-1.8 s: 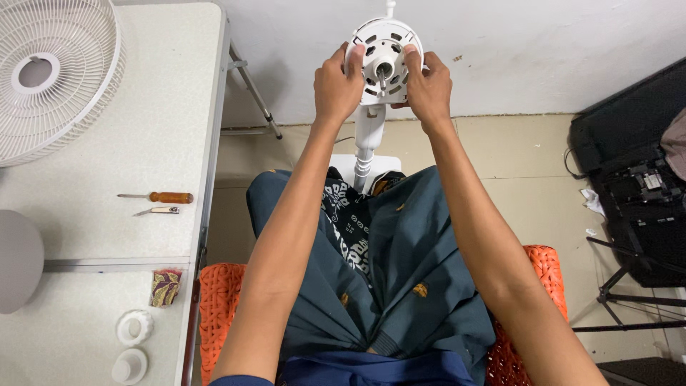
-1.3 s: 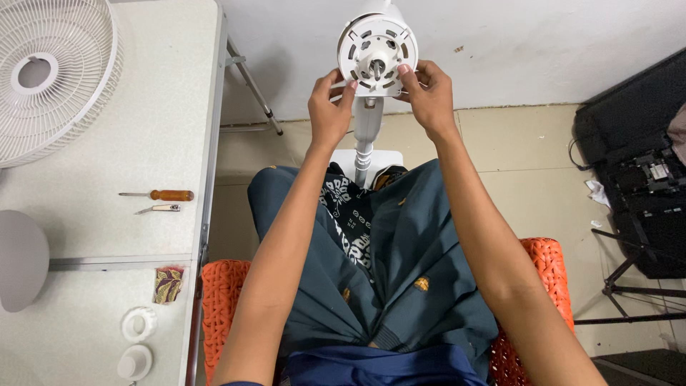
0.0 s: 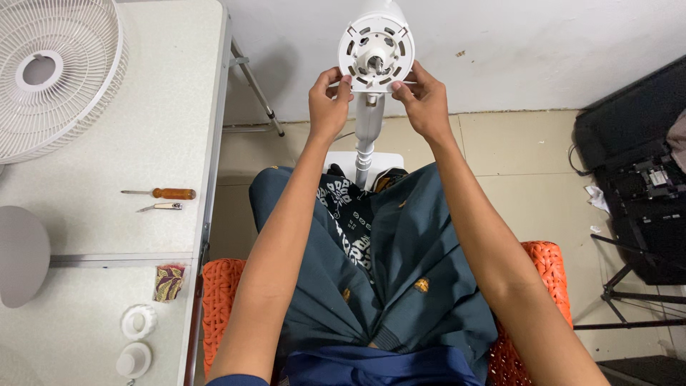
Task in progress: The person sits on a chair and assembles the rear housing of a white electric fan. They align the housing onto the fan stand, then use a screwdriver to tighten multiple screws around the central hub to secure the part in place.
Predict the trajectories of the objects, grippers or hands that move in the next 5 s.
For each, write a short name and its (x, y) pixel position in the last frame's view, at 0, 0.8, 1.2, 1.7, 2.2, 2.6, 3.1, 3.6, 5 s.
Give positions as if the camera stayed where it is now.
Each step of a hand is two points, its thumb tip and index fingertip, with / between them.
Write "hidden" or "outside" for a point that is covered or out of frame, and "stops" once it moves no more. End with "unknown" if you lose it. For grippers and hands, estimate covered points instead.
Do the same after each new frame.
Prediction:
left hand: (348, 78)/(347, 72) (362, 87)/(362, 80) (355, 85)/(357, 84) (355, 90)/(358, 86) (354, 90)/(350, 91) (352, 88)/(352, 88) (350, 90)/(355, 91) (351, 88)/(349, 86) (366, 89)/(358, 72)
right hand: (394, 84)/(403, 56) (388, 93)/(389, 80) (383, 93)/(382, 84) (380, 96)/(381, 88) (385, 91)/(398, 76) (390, 94)/(400, 87) (388, 94)/(404, 81) (391, 90)/(402, 78) (386, 94)/(396, 90)

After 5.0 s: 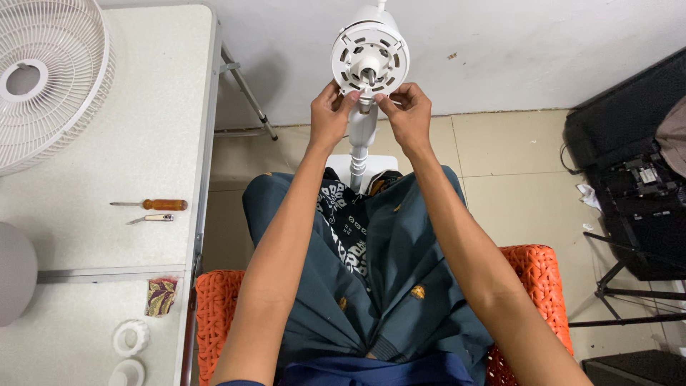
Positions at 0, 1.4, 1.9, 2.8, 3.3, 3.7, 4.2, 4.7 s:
left hand: (357, 92)/(349, 74) (361, 98)/(350, 73) (359, 97)/(360, 87) (356, 94)/(341, 66) (349, 90)/(334, 63) (350, 89)/(335, 65) (350, 88)/(334, 63) (348, 84)/(338, 60)
right hand: (378, 97)/(388, 93) (391, 97)/(387, 93) (392, 95)/(390, 88) (389, 93)/(390, 89) (393, 86)/(394, 83) (393, 84)/(397, 80) (398, 82)/(397, 82) (403, 78)/(400, 80)

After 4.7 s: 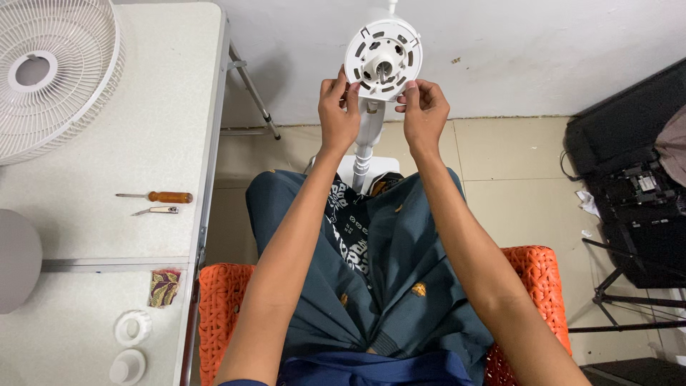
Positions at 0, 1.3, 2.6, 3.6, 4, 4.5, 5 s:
left hand: (356, 86)/(347, 62) (354, 85)/(349, 69) (370, 91)/(363, 78) (368, 96)/(369, 89) (368, 95)/(364, 92) (366, 96)/(365, 94) (365, 100)/(338, 62)
right hand: (411, 82)/(408, 83) (410, 80)/(410, 81) (388, 101)/(392, 93) (388, 96)/(391, 82) (386, 94)/(384, 90) (383, 96)/(382, 99) (388, 95)/(384, 94)

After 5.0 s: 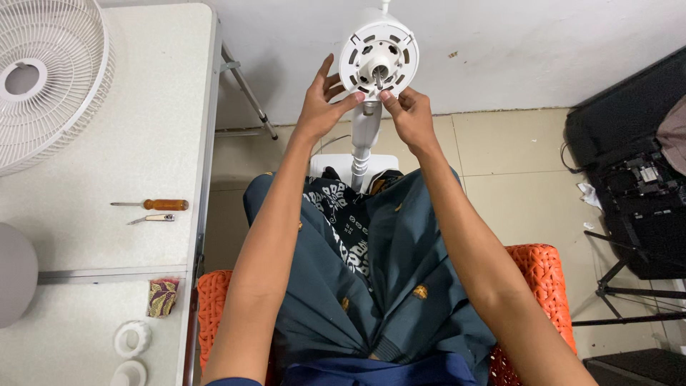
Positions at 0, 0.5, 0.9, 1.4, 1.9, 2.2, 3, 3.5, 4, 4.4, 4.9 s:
left hand: (360, 98)/(331, 60) (362, 91)/(362, 75) (358, 86)/(364, 77) (361, 91)/(367, 85) (361, 86)/(349, 66) (376, 88)/(336, 60) (380, 88)/(351, 63) (381, 90)/(358, 66) (378, 88)/(359, 70) (377, 86)/(365, 73) (378, 86)/(363, 74)
right hand: (383, 93)/(380, 91) (371, 100)/(389, 78) (365, 97)/(372, 82) (368, 97)/(374, 88) (383, 97)/(380, 83) (385, 96)/(375, 91) (406, 74)/(398, 74) (401, 65)/(387, 61) (378, 98)/(376, 82) (377, 94)/(373, 89) (378, 92)/(371, 96)

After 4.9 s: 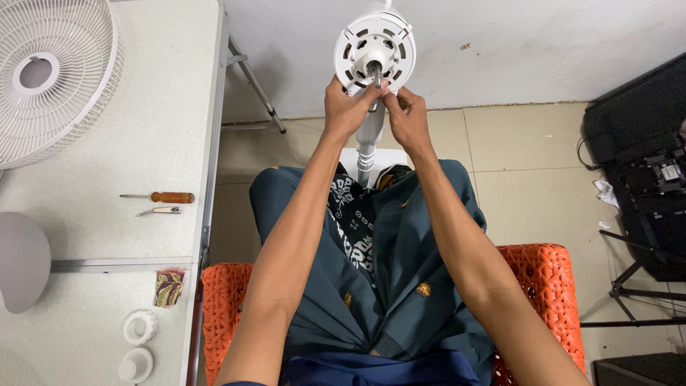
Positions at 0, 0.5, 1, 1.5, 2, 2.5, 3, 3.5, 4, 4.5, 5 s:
white round slotted motor cover: (375, 57) (378, 57) (380, 59) (380, 60) (383, 63) (375, 72) (377, 77) (379, 78) (378, 78) (374, 77) (371, 79)
left hand: (385, 84)/(370, 72) (383, 86)/(363, 66) (384, 91)/(354, 68) (385, 89)/(354, 67) (384, 96)/(359, 72) (372, 55)/(371, 25) (382, 57)/(381, 31) (394, 65)/(398, 38) (392, 70)/(398, 37) (387, 63)/(372, 39) (378, 63)/(380, 29)
right hand: (385, 90)/(378, 94) (393, 93)/(381, 85) (398, 96)/(385, 95) (394, 95)/(384, 94) (407, 51)/(414, 29) (396, 59)/(409, 36) (399, 71)/(408, 54) (394, 72)/(404, 56) (398, 73)/(407, 61) (386, 80)/(400, 64) (385, 77)/(395, 57)

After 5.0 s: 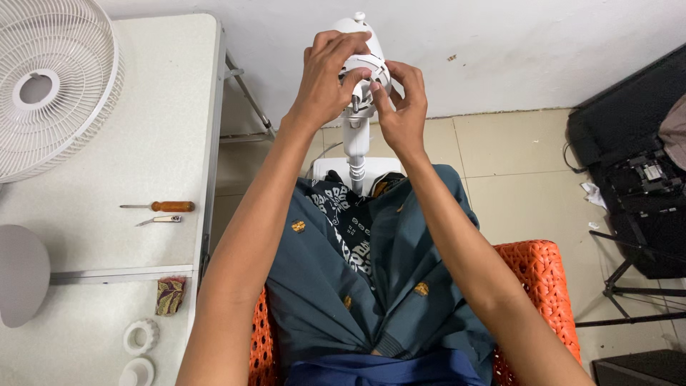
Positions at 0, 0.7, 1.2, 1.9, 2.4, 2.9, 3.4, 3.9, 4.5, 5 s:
white round slotted motor cover: (362, 88) (359, 89) (359, 88) (358, 88) (376, 91) (383, 91) (382, 89) (380, 89) (370, 85) (375, 84)
left hand: (368, 73)/(368, 40) (375, 82)/(366, 46) (371, 70)/(364, 44) (370, 66)/(364, 42) (353, 91)/(340, 61) (354, 80)/(349, 56) (353, 80)/(349, 56) (353, 77)/(349, 56) (343, 80)/(338, 56) (355, 90)/(339, 59)
right hand: (375, 86)/(385, 66) (381, 77)/(383, 66) (383, 71)/(381, 52) (381, 68)/(379, 50) (395, 56)/(388, 34) (367, 78)/(379, 36) (368, 77)/(374, 35) (366, 76)/(375, 35) (383, 82)/(399, 46) (392, 78)/(402, 47)

